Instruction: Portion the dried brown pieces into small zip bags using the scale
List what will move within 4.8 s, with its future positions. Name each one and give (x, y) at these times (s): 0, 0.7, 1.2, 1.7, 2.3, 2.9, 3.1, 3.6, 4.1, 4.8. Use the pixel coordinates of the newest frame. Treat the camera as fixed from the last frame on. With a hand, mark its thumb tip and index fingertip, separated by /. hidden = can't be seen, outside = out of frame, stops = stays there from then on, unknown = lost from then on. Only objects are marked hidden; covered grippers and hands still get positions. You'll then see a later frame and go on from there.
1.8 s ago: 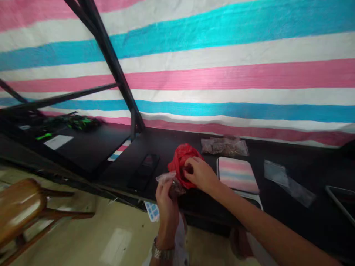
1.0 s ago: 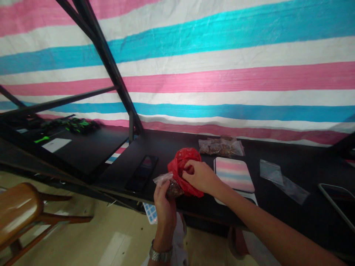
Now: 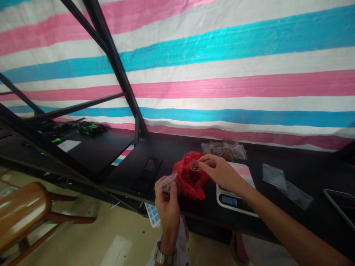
small clear scoop cup: (195, 166) (208, 172) (209, 174) (208, 176) (193, 174) (200, 176) (196, 182) (196, 177) (197, 178) (193, 172)
small zip bag of brown pieces: (170, 185) (200, 182) (201, 183) (203, 184) (177, 194) (186, 200) (187, 200) (177, 198) (190, 192) (186, 191)
left hand: (173, 181)/(170, 179) (210, 185)/(199, 168) (204, 184)/(200, 172) (208, 186)/(200, 172) (167, 190)/(168, 182) (179, 194)/(180, 188) (179, 193)/(181, 188) (162, 191)/(167, 185) (194, 192)/(184, 178) (188, 192)/(180, 178)
right hand: (196, 163)/(196, 166) (214, 171)/(210, 170) (215, 172)/(212, 173) (210, 178)/(207, 171) (194, 176)/(192, 176) (200, 178)/(198, 176) (197, 184)/(196, 182) (196, 175)/(198, 179) (202, 176)/(201, 178) (194, 169)/(195, 172)

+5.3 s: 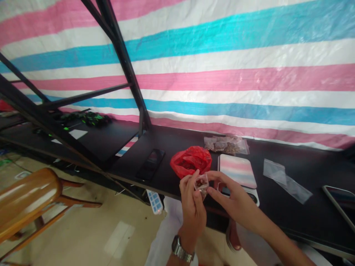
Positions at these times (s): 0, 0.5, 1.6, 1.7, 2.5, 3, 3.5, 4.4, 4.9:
small zip bag of brown pieces: (201, 185) (239, 173) (240, 172) (240, 172) (239, 173) (241, 173) (231, 164) (196, 157) (197, 154)
left hand: (196, 190)/(197, 173) (186, 185)/(174, 176) (167, 208)/(157, 202) (168, 205)/(156, 200) (172, 209)/(169, 205) (163, 206)/(163, 203) (172, 159)/(168, 151) (179, 161)/(174, 158) (172, 160)/(170, 158)
right hand: (208, 189)/(203, 179) (241, 163)/(240, 162) (301, 192)/(297, 186) (300, 192)/(295, 186) (238, 165)/(243, 160) (235, 168)/(240, 160) (230, 164)/(232, 157) (200, 156)/(191, 155) (200, 152)/(193, 151)

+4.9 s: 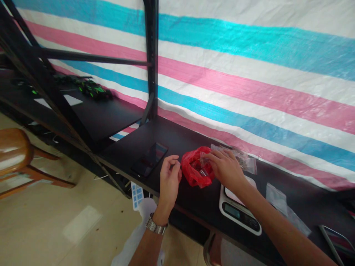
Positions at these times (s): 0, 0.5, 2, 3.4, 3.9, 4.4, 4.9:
small zip bag of brown pieces: (206, 160) (206, 160) (204, 159) (248, 189) (248, 189) (248, 189) (244, 186)
left hand: (180, 161)/(177, 158) (180, 164)/(178, 160) (179, 164)/(180, 160) (228, 191)/(240, 193) (225, 185)/(236, 186) stops
right hand: (210, 159)/(201, 157) (211, 161)/(201, 157) (209, 161)/(198, 156) (288, 187)/(281, 187) (297, 199)/(290, 198) (287, 196)/(280, 194) (248, 188)/(248, 185)

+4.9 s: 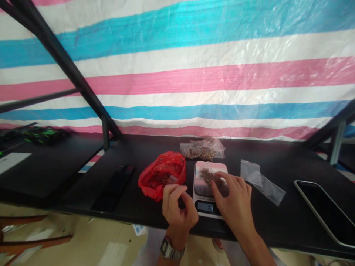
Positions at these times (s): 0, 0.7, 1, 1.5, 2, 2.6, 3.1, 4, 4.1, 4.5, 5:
small zip bag of brown pieces: (210, 178) (200, 183) (203, 186) (206, 188) (208, 189) (208, 190) (202, 149) (210, 151) stops
small clear zip bag: (251, 173) (251, 173) (251, 173) (251, 173) (251, 173) (251, 173) (251, 173) (252, 171) (248, 172) (215, 224) (203, 227)
left hand: (180, 190)/(188, 188) (191, 175)/(192, 175) (194, 176)/(195, 178) (197, 177)/(198, 179) (203, 178)/(206, 183) (209, 186)/(208, 193) (179, 180)/(187, 171) (184, 186)/(194, 189) (184, 189)/(194, 191) (205, 200)/(220, 184) (197, 203)/(216, 198)
right hand: (213, 179)/(214, 175) (202, 191)/(202, 190) (212, 185)/(213, 182) (215, 182)/(213, 188) (214, 184)/(211, 187) (211, 185)/(209, 191) (204, 142)/(204, 144) (254, 162)/(250, 163) (254, 161)/(252, 163) (216, 192)/(212, 203) (212, 196)/(208, 204)

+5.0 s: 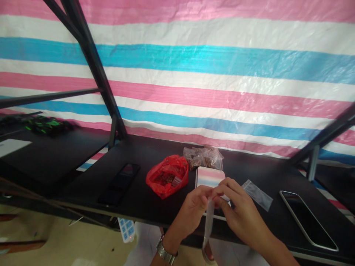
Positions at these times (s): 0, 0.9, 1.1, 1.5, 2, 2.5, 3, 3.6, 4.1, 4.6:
red plastic bag: (168, 177) (168, 177) (168, 177) (168, 177) (170, 173) (171, 177) (172, 183) (170, 182) (167, 184) (166, 186)
small clear scoop cup: (176, 181) (176, 181) (176, 181) (176, 181) (178, 183) (179, 186) (180, 188) (175, 182) (171, 187) (171, 186)
small clear zip bag: (209, 218) (217, 230) (210, 222) (152, 214) (144, 197) (149, 199) (150, 205) (153, 204) (152, 217) (152, 219)
left hand: (208, 196)/(219, 197) (209, 210)/(214, 222) (219, 231)/(208, 218) (162, 208)/(165, 208) (159, 178)/(153, 176) (159, 186)/(156, 180) (162, 196)/(158, 184) (162, 197)/(159, 184) (156, 195)/(153, 182) (151, 201)/(151, 182)
right hand: (216, 194)/(212, 201) (224, 226)/(219, 227) (221, 223)/(214, 223) (190, 172)/(185, 166) (185, 161)/(177, 153) (181, 163)/(179, 155) (178, 190)/(178, 188) (175, 178)/(176, 178) (170, 185)/(172, 188) (171, 182)/(172, 181)

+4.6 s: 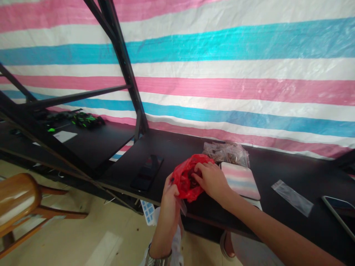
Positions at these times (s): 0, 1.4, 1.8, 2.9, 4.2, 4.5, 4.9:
red plastic bag: (191, 177) (192, 178) (191, 177) (184, 175) stops
small clear scoop cup: (195, 178) (201, 180) (201, 176) (227, 160) (220, 175) (217, 173) (212, 168)
small clear zip bag: (182, 205) (185, 199) (181, 198) (216, 169) (209, 181) (206, 180) (202, 177)
left hand: (179, 189)/(176, 172) (183, 187)/(180, 176) (181, 186)/(177, 174) (225, 172)/(215, 161) (222, 186)/(217, 166) (217, 184)/(214, 165) (214, 176)/(209, 160)
right hand: (194, 174)/(195, 173) (201, 178)/(201, 180) (199, 172)/(201, 176) (229, 154)/(227, 160) (217, 171)/(214, 171) (210, 171)/(210, 170) (206, 171)/(208, 166)

